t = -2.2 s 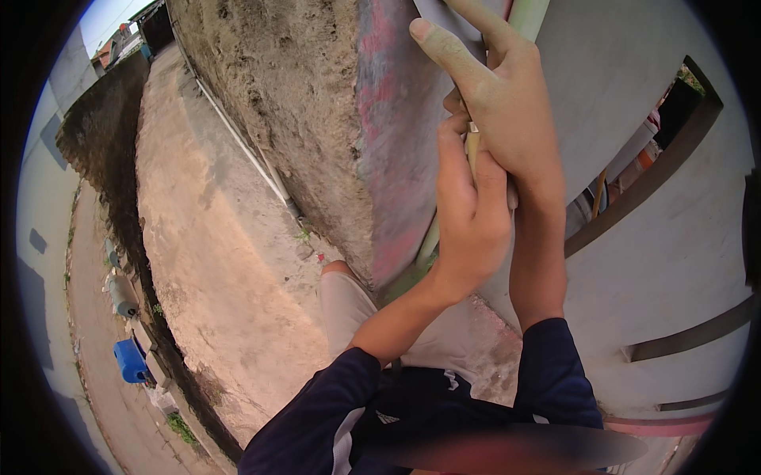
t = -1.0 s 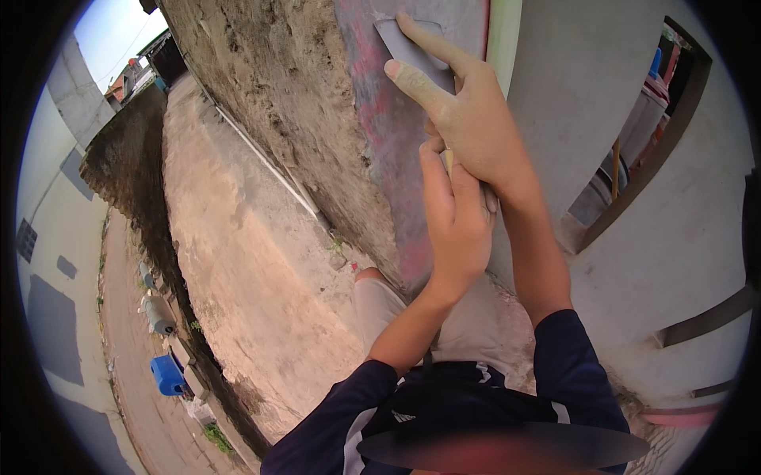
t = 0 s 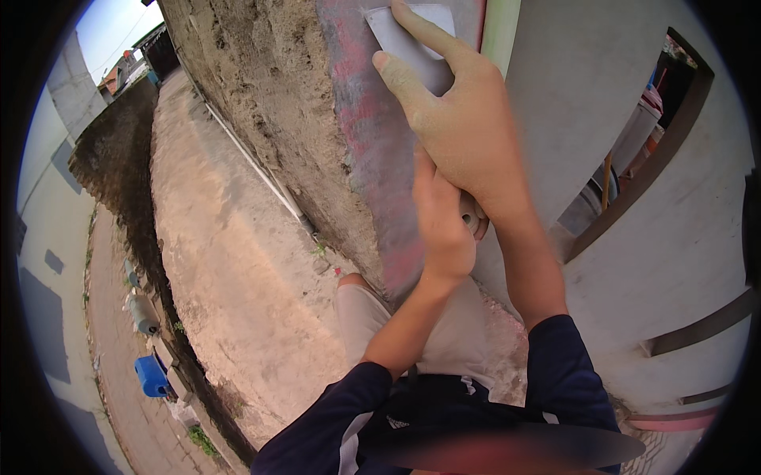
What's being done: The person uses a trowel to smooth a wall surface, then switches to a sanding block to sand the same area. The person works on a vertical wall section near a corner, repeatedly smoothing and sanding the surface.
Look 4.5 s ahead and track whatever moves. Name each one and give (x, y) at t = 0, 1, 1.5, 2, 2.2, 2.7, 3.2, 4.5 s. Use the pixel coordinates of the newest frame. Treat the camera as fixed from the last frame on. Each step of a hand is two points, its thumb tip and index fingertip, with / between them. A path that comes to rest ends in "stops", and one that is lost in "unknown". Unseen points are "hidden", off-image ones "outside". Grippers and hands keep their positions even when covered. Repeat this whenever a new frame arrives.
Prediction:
metal putty knife with wooden handle: (433, 74) (405, 49) outside outside outside outside outside (467, 70)
left hand: (433, 149)/(445, 121) (428, 130)/(437, 111) (402, 112)/(413, 84) (388, 87)/(413, 65) (388, 53)/(418, 45) (392, 44)/(433, 42) (362, 28)/(435, 4) outside/(478, 10)
right hand: (386, 55)/(400, 11) (362, 22)/outside outside outside outside outside outside outside

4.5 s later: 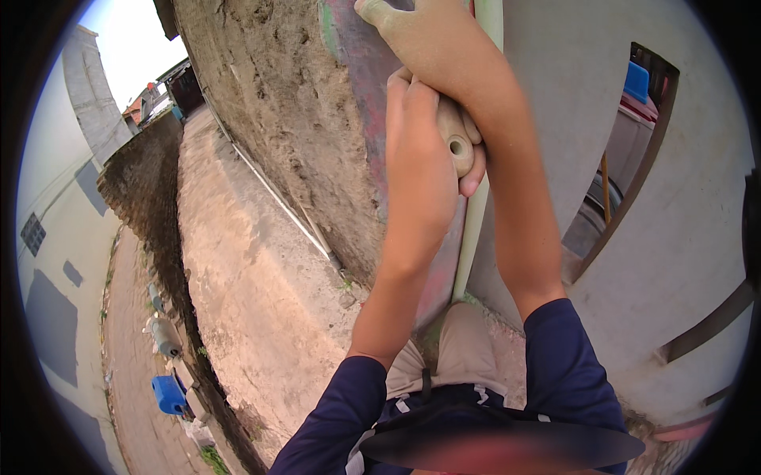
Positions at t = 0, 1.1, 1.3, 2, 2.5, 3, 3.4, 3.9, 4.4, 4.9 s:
metal putty knife with wooden handle: (449, 119) (415, 169) (417, 189) (427, 184) (412, 203) (414, 218) (423, 211) (413, 217) (412, 205) (415, 215)
left hand: (421, 71)/(452, 78) (431, 235)/(434, 208) (426, 239)/(427, 212) (438, 241)/(436, 214) (429, 254)/(419, 227) (432, 287)/(425, 265) (431, 272)/(441, 248) (424, 283)/(435, 259) (419, 277)/(418, 251) (425, 277)/(434, 253)
right hand: outside (389, 169)/(392, 126) (385, 176)/(391, 134) (392, 169)/(397, 132) (382, 186)/(384, 141) (393, 218)/(394, 182) (397, 210)/(399, 172) (391, 208)/(392, 167) (382, 206)/(384, 166) (383, 205)/(382, 164)

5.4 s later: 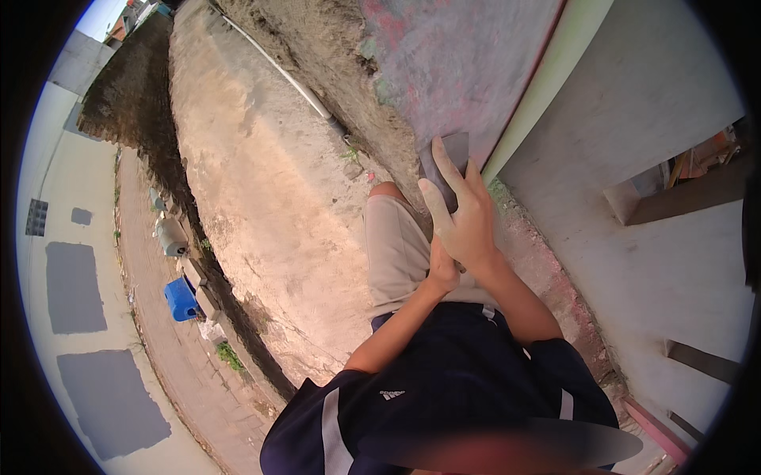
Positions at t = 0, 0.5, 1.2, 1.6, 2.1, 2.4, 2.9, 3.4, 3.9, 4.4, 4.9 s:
metal putty knife with wooden handle: (447, 192) (471, 216) (422, 175) (413, 180) (427, 188) (418, 178) (420, 176) (419, 167) (417, 172) (442, 170) (448, 173)
left hand: (449, 240)/(459, 221) (467, 262)/(471, 246) (422, 241)/(408, 200) (403, 256)/(394, 219) (411, 260)/(411, 228) (410, 250)/(415, 230) (418, 253)/(429, 241) (420, 254)/(406, 212) (423, 262)/(424, 222) (426, 265)/(442, 240) (415, 276)/(431, 238)
right hand: (426, 191)/(437, 149) (467, 207)/(450, 221) (411, 147)/(400, 158) (405, 149)/(378, 154) (423, 163)/(394, 172) (410, 146)/(386, 157) (407, 163)/(389, 172) (411, 133)/(380, 163) (409, 132)/(378, 167) (422, 138)/(397, 157) (416, 142)/(402, 159)

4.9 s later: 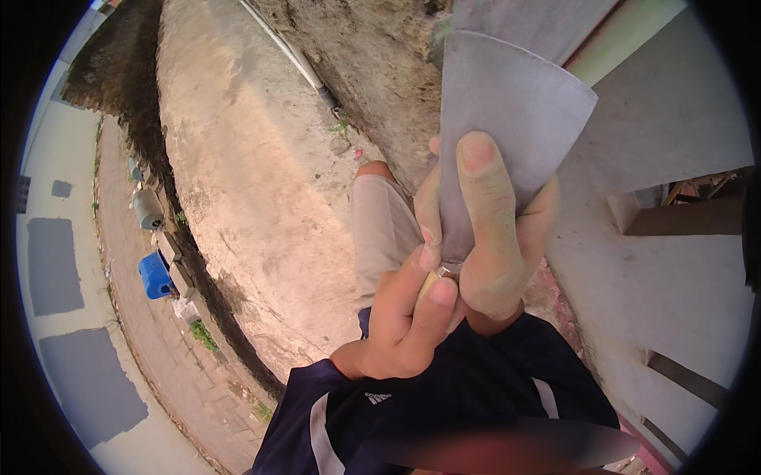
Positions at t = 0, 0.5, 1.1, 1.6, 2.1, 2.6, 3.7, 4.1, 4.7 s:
metal putty knife with wooden handle: (485, 172) (361, 145) (476, 166) (495, 171) (490, 178) (485, 175) (476, 215) (509, 136) (514, 117)
left hand: (429, 288)/(444, 240) (363, 259)/(408, 216) (429, 268)/(447, 246) (448, 282)/(460, 239) (450, 293)/(447, 239) (448, 281)/(459, 246) (429, 200)/(360, 147) (453, 91)/(287, 51) (450, 91)/(281, 54)
right hand: (470, 133)/(434, 148) (328, 144)/(339, 154) (462, 150)/(426, 152) (470, 149)/(436, 149) (479, 167)/(453, 140) (476, 126)/(437, 138) (483, 192)/(488, 181) (475, 131)/(519, 99) (463, 107)/(511, 65)

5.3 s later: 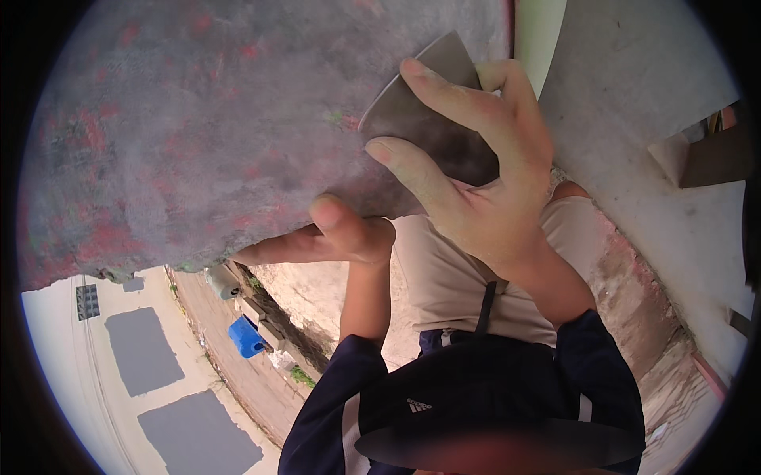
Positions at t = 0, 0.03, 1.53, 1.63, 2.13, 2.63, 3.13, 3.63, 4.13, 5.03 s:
metal putty knife with wooden handle: (449, 138) (446, 130) (456, 117) (459, 121) (448, 117) (600, 31) (584, 41) (503, 32) (539, 41) (438, 51)
left hand: (319, 196)/(193, 221) (316, 198)/(193, 221) (323, 182)/(191, 207) (324, 183)/(193, 200) (322, 187)/(190, 205) (324, 183)/(198, 203) (322, 187)/(197, 202) (316, 183)/(197, 199) (325, 182)/(192, 204) (324, 189)/(200, 202)
right hand: (379, 147)/(401, 64) (381, 147)/(403, 65) (358, 116)/(397, 33) (377, 126)/(404, 44) (382, 133)/(411, 60) (422, 59)/outside (407, 66)/outside (384, 84)/(410, 18) (381, 72)/(410, 6) (313, 112)/(326, 23)

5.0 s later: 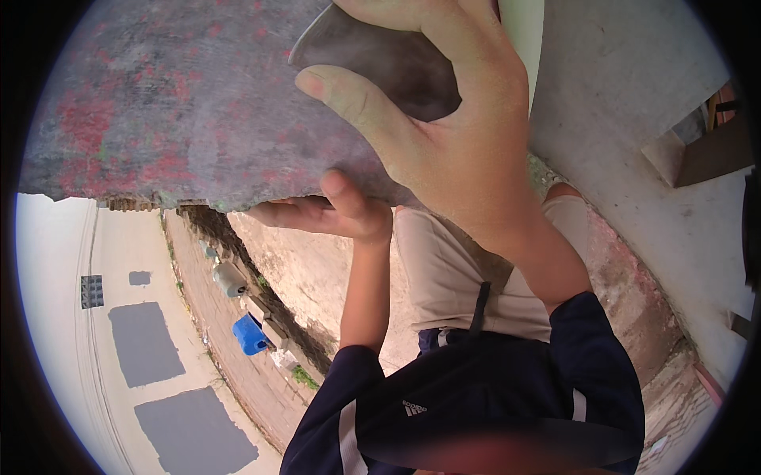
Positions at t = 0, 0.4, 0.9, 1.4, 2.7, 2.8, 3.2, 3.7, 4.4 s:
metal putty knife with wooden handle: (400, 69) (397, 93) (508, 175) (513, 252) stops
dark folded piece of sandpaper: hidden hidden hidden hidden (491, 180) (471, 181) (473, 181) (471, 190) (435, 182)
left hand: (330, 178)/(222, 188) (325, 172)/(222, 188) (382, 145)/(227, 187) (377, 151)/(241, 187) (382, 165)/(255, 182) (384, 167)/(253, 185) (382, 165)/(251, 186) (379, 185)/(269, 201) (370, 185)/(312, 197)
right hand: (323, 115)/(334, 45) (323, 127)/(334, 57) (493, 172)/(509, 161) (509, 214)/(528, 197) (500, 189)/(505, 179) (469, 198)/(474, 190) (466, 185)/(469, 179) (456, 185)/(461, 192) (424, 201)/(429, 201)

